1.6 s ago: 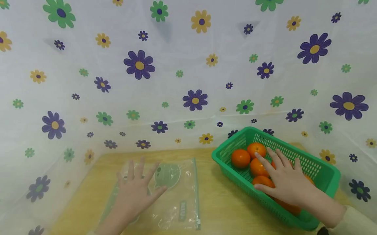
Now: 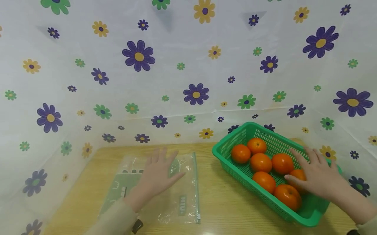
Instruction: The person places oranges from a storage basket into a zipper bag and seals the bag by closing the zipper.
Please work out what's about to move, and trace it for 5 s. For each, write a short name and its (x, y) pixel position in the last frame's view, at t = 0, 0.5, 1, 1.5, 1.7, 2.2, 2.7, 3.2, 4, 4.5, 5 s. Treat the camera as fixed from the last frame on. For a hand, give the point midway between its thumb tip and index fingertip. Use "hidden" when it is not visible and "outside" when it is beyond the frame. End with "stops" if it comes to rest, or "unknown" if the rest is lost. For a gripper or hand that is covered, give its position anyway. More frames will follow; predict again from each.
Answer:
green plastic basket: (274, 171) (274, 171) (274, 171) (274, 171) (274, 171) (275, 170) (273, 171) (272, 171) (268, 165) stops
left hand: (175, 158) (194, 155) (212, 155) (218, 159) (218, 160) (218, 159) (217, 152) (218, 149) (215, 142) (217, 140) (217, 139)
right hand: (275, 160) (285, 158) (293, 160) (298, 163) (299, 163) (302, 162) (303, 169) (303, 173) (298, 183) (295, 188) (295, 188)

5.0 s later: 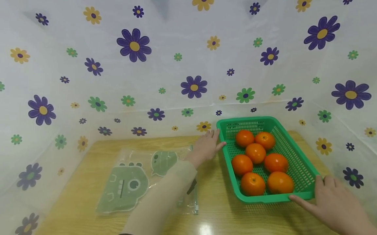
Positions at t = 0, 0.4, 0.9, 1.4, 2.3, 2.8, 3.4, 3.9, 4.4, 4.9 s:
left hand: (215, 134) (214, 135) (206, 144) (197, 147) (179, 152) (168, 151) (165, 154) (166, 154) (167, 155) (169, 152)
right hand: (292, 184) (293, 183) (274, 166) (256, 152) (225, 140) (202, 144) (184, 150) (183, 149) (184, 155) (185, 162)

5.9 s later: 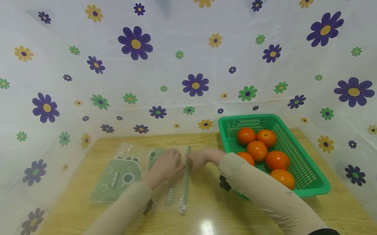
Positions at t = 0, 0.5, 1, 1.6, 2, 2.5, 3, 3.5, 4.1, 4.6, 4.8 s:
clear zipper bag with green dinosaur print: (145, 177) (143, 177) (141, 176) (145, 173) (151, 171) (157, 169) (159, 169) (163, 168) (162, 170) (165, 169) (166, 168)
left hand: (177, 157) (177, 156) (172, 148) (170, 141) (173, 139) (176, 136) (177, 138) (174, 133) (179, 136) (180, 141) (180, 141)
right hand: (183, 160) (178, 156) (175, 148) (174, 138) (176, 134) (177, 132) (178, 135) (181, 136) (183, 133) (186, 132) (188, 131)

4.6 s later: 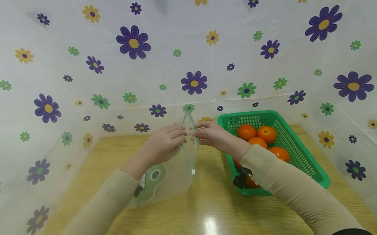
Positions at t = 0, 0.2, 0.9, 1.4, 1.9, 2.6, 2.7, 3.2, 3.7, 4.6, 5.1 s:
clear zipper bag with green dinosaur print: (164, 166) (166, 166) (168, 162) (168, 158) (169, 155) (169, 158) (168, 159) (169, 158) (166, 159) stops
left hand: (179, 139) (180, 139) (174, 134) (168, 131) (163, 129) (167, 129) (168, 129) (171, 130) (172, 129) (171, 134) (172, 135)
right hand: (185, 130) (187, 129) (194, 128) (199, 129) (203, 129) (204, 130) (204, 131) (204, 131) (204, 134) (214, 139) (222, 142)

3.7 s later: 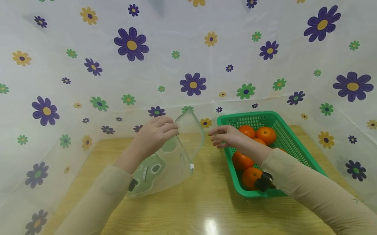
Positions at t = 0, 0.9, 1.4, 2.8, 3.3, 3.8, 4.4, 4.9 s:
right hand: (203, 136) (213, 140) (221, 144) (228, 158) stops

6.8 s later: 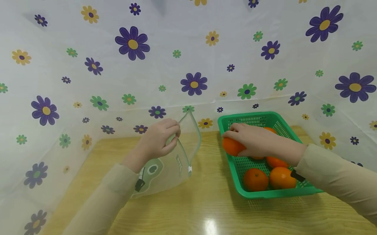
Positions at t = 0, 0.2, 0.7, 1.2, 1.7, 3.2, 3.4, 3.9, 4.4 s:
clear zipper bag with green dinosaur print: (164, 163) (164, 163) (165, 162) (166, 162) (167, 162) (169, 162) (170, 160) (172, 159) (167, 159)
orange: (234, 144) (232, 144) (224, 139) (216, 135) (208, 134) (203, 139) (204, 139) (191, 157) (158, 154)
right hand: (222, 145) (220, 144) (213, 140) (206, 137) (199, 135) (193, 140) (193, 140) (195, 135) (199, 135)

